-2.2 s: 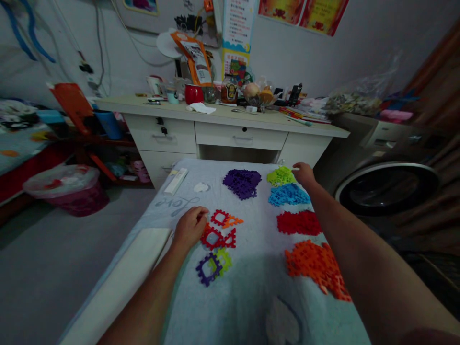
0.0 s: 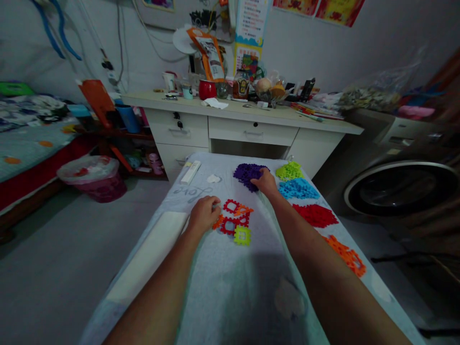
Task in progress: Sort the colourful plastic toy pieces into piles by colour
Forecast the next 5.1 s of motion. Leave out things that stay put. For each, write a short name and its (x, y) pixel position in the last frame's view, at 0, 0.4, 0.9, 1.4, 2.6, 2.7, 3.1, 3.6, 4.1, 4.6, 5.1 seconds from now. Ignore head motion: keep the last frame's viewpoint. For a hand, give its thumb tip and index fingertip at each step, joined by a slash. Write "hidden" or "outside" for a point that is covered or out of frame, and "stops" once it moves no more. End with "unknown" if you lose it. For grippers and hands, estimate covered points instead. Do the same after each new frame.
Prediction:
lime green square piece: (242, 236) (242, 236) (245, 240) (255, 226) (294, 166) (293, 165) hidden hidden hidden hidden hidden
red triangle piece: (244, 220) (244, 220) (244, 220) (244, 220) (244, 220) (244, 220) (244, 220) (253, 221) (255, 221) (326, 203) (329, 212)
left hand: (218, 207)/(221, 205) (222, 216)/(222, 211) (223, 218)/(223, 214) (223, 212)/(225, 210) stops
right hand: (253, 180)/(259, 171) (253, 190)/(252, 183) (245, 246)/(242, 232) (257, 222)/(255, 215) (293, 166)/(300, 164) (292, 165)/(300, 163) (300, 158)/(302, 160) (257, 227)/(252, 213) (259, 225)/(253, 223) (323, 203)/(324, 202) (327, 209)/(326, 209)

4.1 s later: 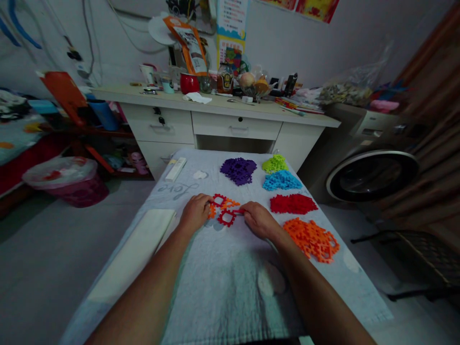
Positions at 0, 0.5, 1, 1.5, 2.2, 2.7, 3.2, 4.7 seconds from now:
red triangle piece: (238, 212) (301, 191) (305, 199) hidden hidden hidden hidden hidden
red square frame piece: (227, 218) (227, 218) (227, 218) (227, 218) (231, 218) (237, 225) (291, 198) hidden
right hand: (244, 216)/(238, 216) (303, 192)/(304, 191) (307, 197)/(306, 198) (276, 199)/(273, 196) (236, 217)/(234, 225) (235, 234)/(235, 222) (287, 204)/(287, 191) (234, 213)/(230, 207)

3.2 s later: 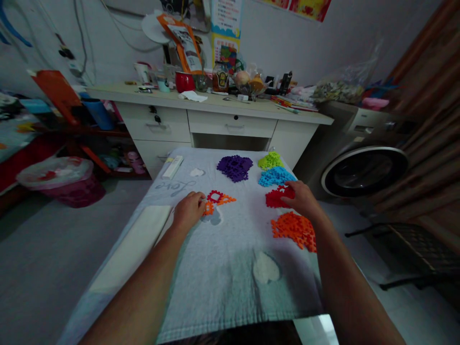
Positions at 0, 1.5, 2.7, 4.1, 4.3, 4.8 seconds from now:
orange triangle piece: (226, 199) (224, 205) (314, 222) hidden hidden hidden
orange square piece: (208, 208) (208, 208) (208, 208) (208, 214) (216, 217) (222, 220)
right hand: (281, 198)/(282, 186) (230, 208)/(227, 203) (309, 221)/(305, 214) (210, 221)/(207, 217) (218, 212)/(213, 211) (220, 225)/(220, 214)

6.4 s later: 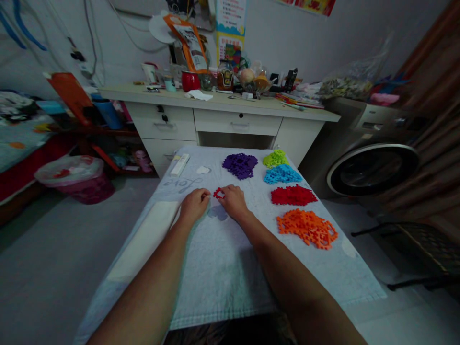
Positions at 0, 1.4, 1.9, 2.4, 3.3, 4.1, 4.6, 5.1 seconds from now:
pile of orange pieces: (307, 227) (307, 227) (307, 227) (307, 226) (270, 221) (239, 207) (241, 207) (231, 207)
left hand: (207, 198)/(211, 196) (208, 199)/(210, 197) (241, 210)/(237, 204) (284, 251)/(281, 214) (268, 227)/(271, 199) (218, 194)/(213, 182) (245, 219)/(247, 208) (288, 230)/(282, 193)
right hand: (219, 201)/(220, 192) (316, 196)/(314, 192) (318, 213)/(312, 213) (316, 214)/(309, 213) (273, 202)/(267, 205) (283, 181)/(280, 182) unknown

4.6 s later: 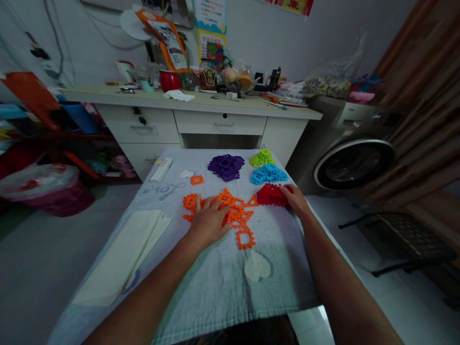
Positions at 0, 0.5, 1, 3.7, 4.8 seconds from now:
pile of orange pieces: (224, 211) (215, 211) (215, 211) (215, 211) (230, 225)
pile of red pieces: (276, 199) (272, 203) (264, 199) (235, 205) (231, 206)
pile of blue pieces: (268, 174) (268, 174) (268, 174) (254, 170) (224, 198)
left hand: (229, 223)/(231, 212) (273, 231)/(266, 194) (267, 214)/(260, 181) (258, 184)/(253, 163) (219, 224)/(217, 207)

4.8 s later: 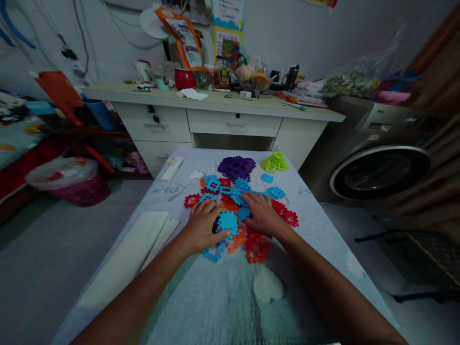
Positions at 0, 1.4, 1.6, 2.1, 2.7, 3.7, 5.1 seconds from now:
pile of orange pieces: (239, 235) (230, 225) (230, 225) (230, 225) (230, 225) (222, 240) (241, 228)
pile of red pieces: (241, 213) (219, 215) (219, 215) (219, 215) (219, 215) (213, 224) (225, 222)
pile of blue pieces: (234, 203) (237, 199) (237, 199) (237, 199) (237, 199) (228, 223) (233, 211)
pile of purple pieces: (236, 168) hidden (233, 170) (226, 185) (231, 192) (231, 214) (237, 214)
left hand: (228, 232)/(226, 213) (217, 199)/(213, 188) (218, 197)/(213, 187) (210, 189)/(209, 185) (215, 196)/(210, 187) (200, 186)/(205, 185) (230, 212)/(228, 200)

